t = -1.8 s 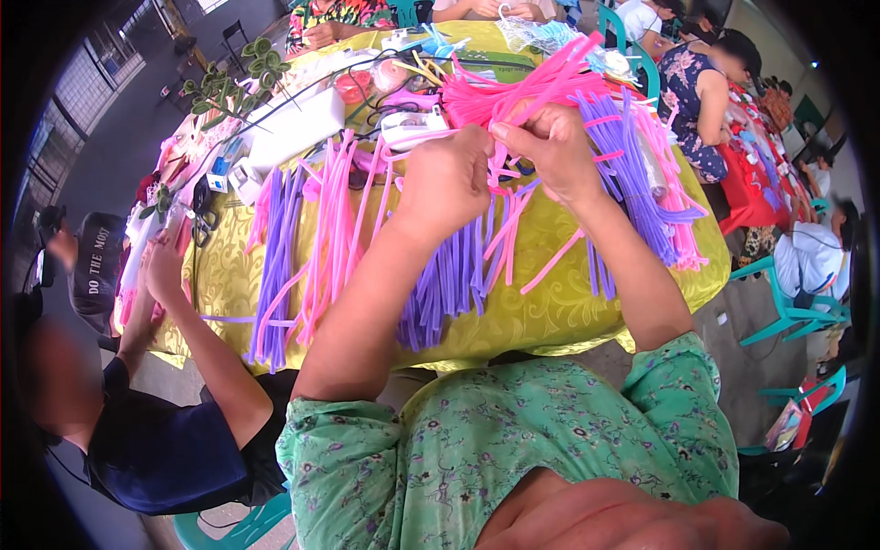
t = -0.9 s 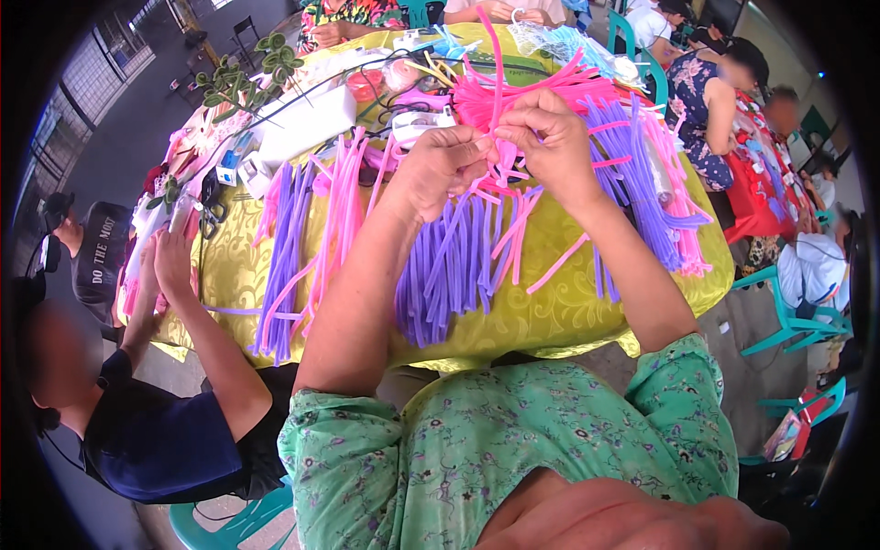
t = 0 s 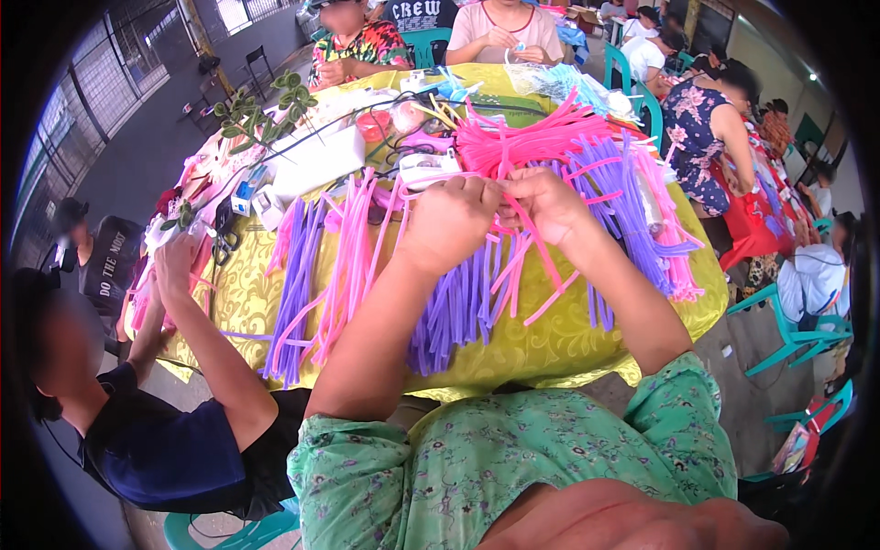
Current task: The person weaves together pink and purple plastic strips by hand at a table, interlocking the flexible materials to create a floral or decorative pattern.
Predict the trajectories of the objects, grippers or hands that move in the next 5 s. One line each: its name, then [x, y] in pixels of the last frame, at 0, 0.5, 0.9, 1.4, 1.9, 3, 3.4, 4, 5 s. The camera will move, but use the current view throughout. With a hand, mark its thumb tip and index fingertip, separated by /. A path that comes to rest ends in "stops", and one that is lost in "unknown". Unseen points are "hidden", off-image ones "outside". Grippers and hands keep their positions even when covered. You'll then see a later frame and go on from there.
left hand: [482, 208]/[484, 196] [481, 177]/[488, 189] [491, 194]/[492, 202] [484, 208]/[486, 196] [490, 187]/[493, 194] [496, 206]/[498, 205] [499, 190]/[498, 196] [500, 196]/[478, 184] [504, 192]/[504, 188]
right hand: [500, 183]/[492, 185] [508, 167]/[508, 156] [501, 185]/[510, 181] [502, 183]/[502, 189] [503, 174]/[501, 184] [511, 187]/[523, 181] [506, 181]/[510, 179] [502, 183]/[503, 186] [509, 177]/[515, 175]

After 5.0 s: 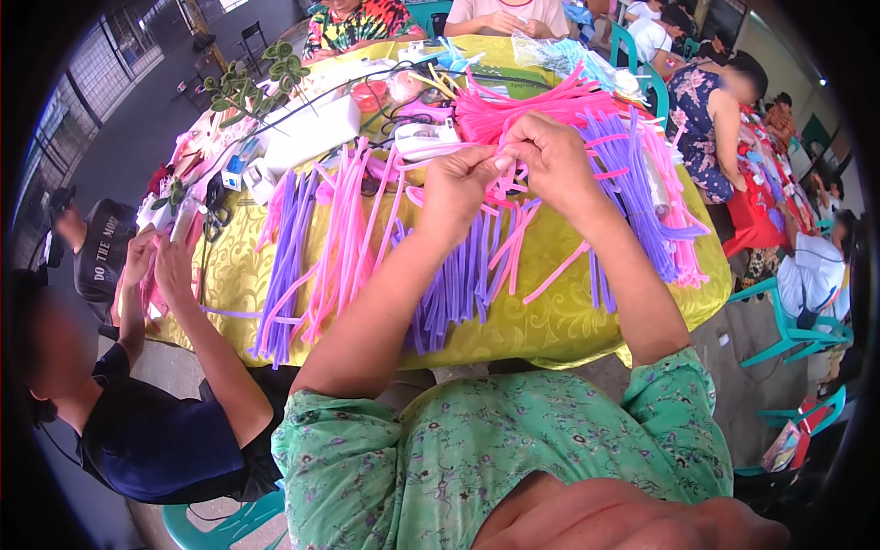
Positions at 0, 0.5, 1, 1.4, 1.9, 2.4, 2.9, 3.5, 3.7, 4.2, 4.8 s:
pink pipe-cleaner petal: [506, 168] [511, 168] [489, 147] [472, 143] [478, 144] [514, 154] [510, 156] [521, 153] stops
left hand: [507, 163]/[507, 159] [516, 175]/[518, 166] [493, 151]/[494, 145] [479, 146]/[483, 144] [487, 148]/[489, 148] [519, 173]/[526, 179] [517, 169]/[525, 185] [524, 175]/[525, 187] [528, 182]/[527, 193] stops
right hand: [513, 147]/[519, 145] [517, 151]/[520, 144] [505, 149]/[504, 132] [506, 174]/[495, 129] [503, 145]/[494, 129] [521, 135]/[522, 135] [509, 139]/[509, 138] [518, 140]/[516, 143] [529, 146]/[525, 147] [526, 137]/[528, 150] [537, 128]/[524, 130]

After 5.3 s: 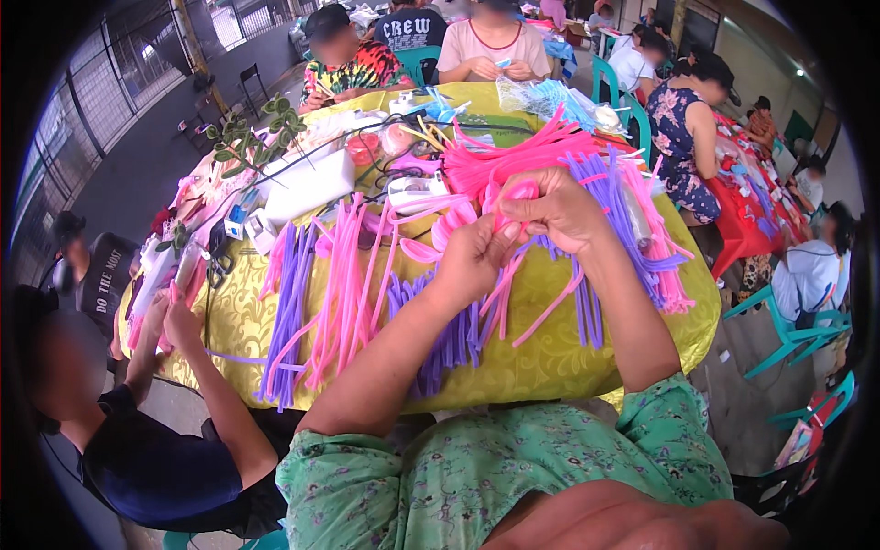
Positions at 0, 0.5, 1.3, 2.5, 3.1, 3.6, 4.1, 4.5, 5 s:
pink pipe-cleaner petal: [514, 206] [516, 200] [515, 201] [495, 173] [451, 205] [448, 207] [449, 199] [457, 174] [453, 177]
left hand: [514, 227]/[522, 234] [500, 214]/[504, 220] [509, 228]/[509, 240] [498, 212]/[501, 218] [433, 171]/[451, 187] [417, 175]/[442, 177] [420, 174]/[450, 172] [473, 189]/[484, 196] [471, 194]/[476, 193]
right hand: [507, 203]/[503, 206] [513, 193]/[511, 190] [515, 178]/[514, 183] [497, 182]/[480, 202] [459, 228]/[465, 248] [461, 226]/[468, 241] [465, 219]/[473, 232] [473, 208]/[473, 229] [472, 217]/[469, 232]

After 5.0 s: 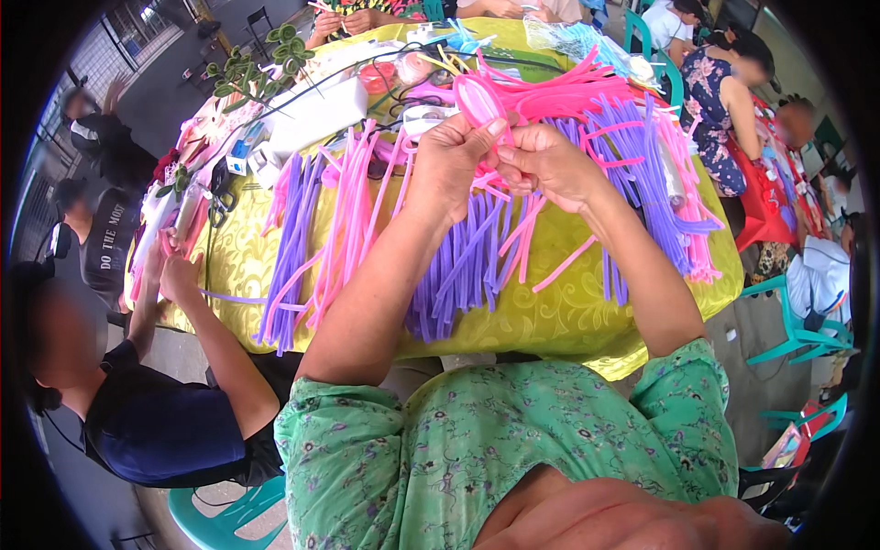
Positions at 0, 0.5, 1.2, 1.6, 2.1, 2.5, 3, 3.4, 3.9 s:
pink pipe-cleaner petal: [478, 104] [477, 110] [447, 114] [448, 123] [455, 120] stops
left hand: [498, 123]/[504, 123] [492, 129]/[497, 122] [465, 116]/[464, 113] [467, 122]/[470, 119] [486, 122]/[484, 125] [481, 122]/[472, 124] [480, 123]/[470, 124] [488, 130]/[474, 129] [487, 128]/[474, 127]
right hand: [496, 149]/[492, 164] [489, 158]/[486, 172] [487, 147]/[487, 111] [485, 147]/[480, 124] [511, 135]/[505, 128] [508, 136]/[503, 127] [498, 141]/[495, 135] [512, 139]/[511, 135] [517, 141]/[508, 130]

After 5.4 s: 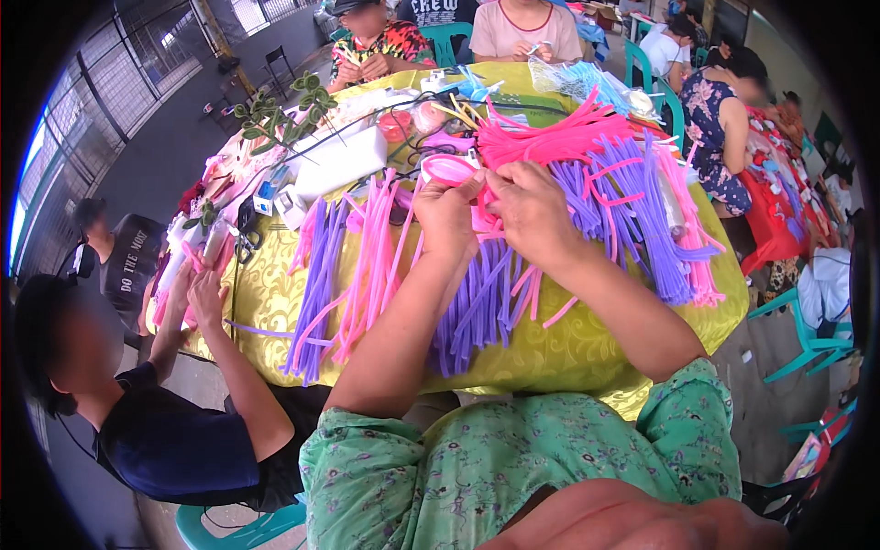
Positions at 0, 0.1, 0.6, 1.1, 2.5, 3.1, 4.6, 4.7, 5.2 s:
pink pipe-cleaner petal: [451, 170] [450, 173] [459, 174] [464, 169] [462, 174] [465, 166] stops
left hand: [481, 173]/[473, 168] [481, 174]/[474, 169] [483, 169]/[481, 168] [498, 175]/[492, 173] [491, 169]/[482, 167] [495, 172]/[485, 166] [502, 174]/[493, 167] [500, 178]/[493, 168] [499, 179]/[494, 175]
right hand: [508, 199]/[490, 177] [503, 200]/[490, 180] [509, 189]/[502, 179] [504, 183]/[503, 180] [512, 181]/[500, 169] [506, 184]/[501, 180] [509, 186]/[508, 184] stops

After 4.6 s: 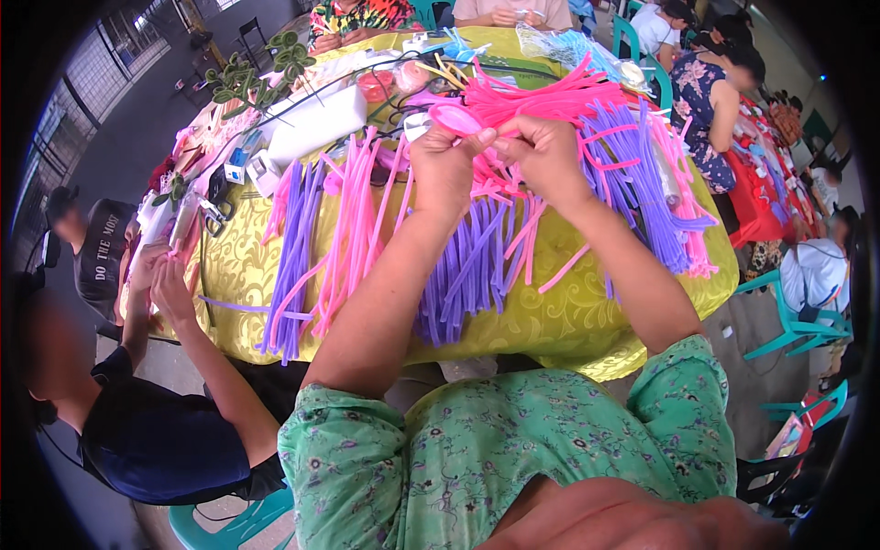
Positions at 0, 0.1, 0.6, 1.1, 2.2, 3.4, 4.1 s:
left hand: [491, 132]/[483, 124] [490, 136]/[482, 126] [488, 137]/[483, 132] [483, 123]/[476, 125] [484, 132]/[474, 127] [477, 133]/[467, 123] [487, 152]/[480, 127]

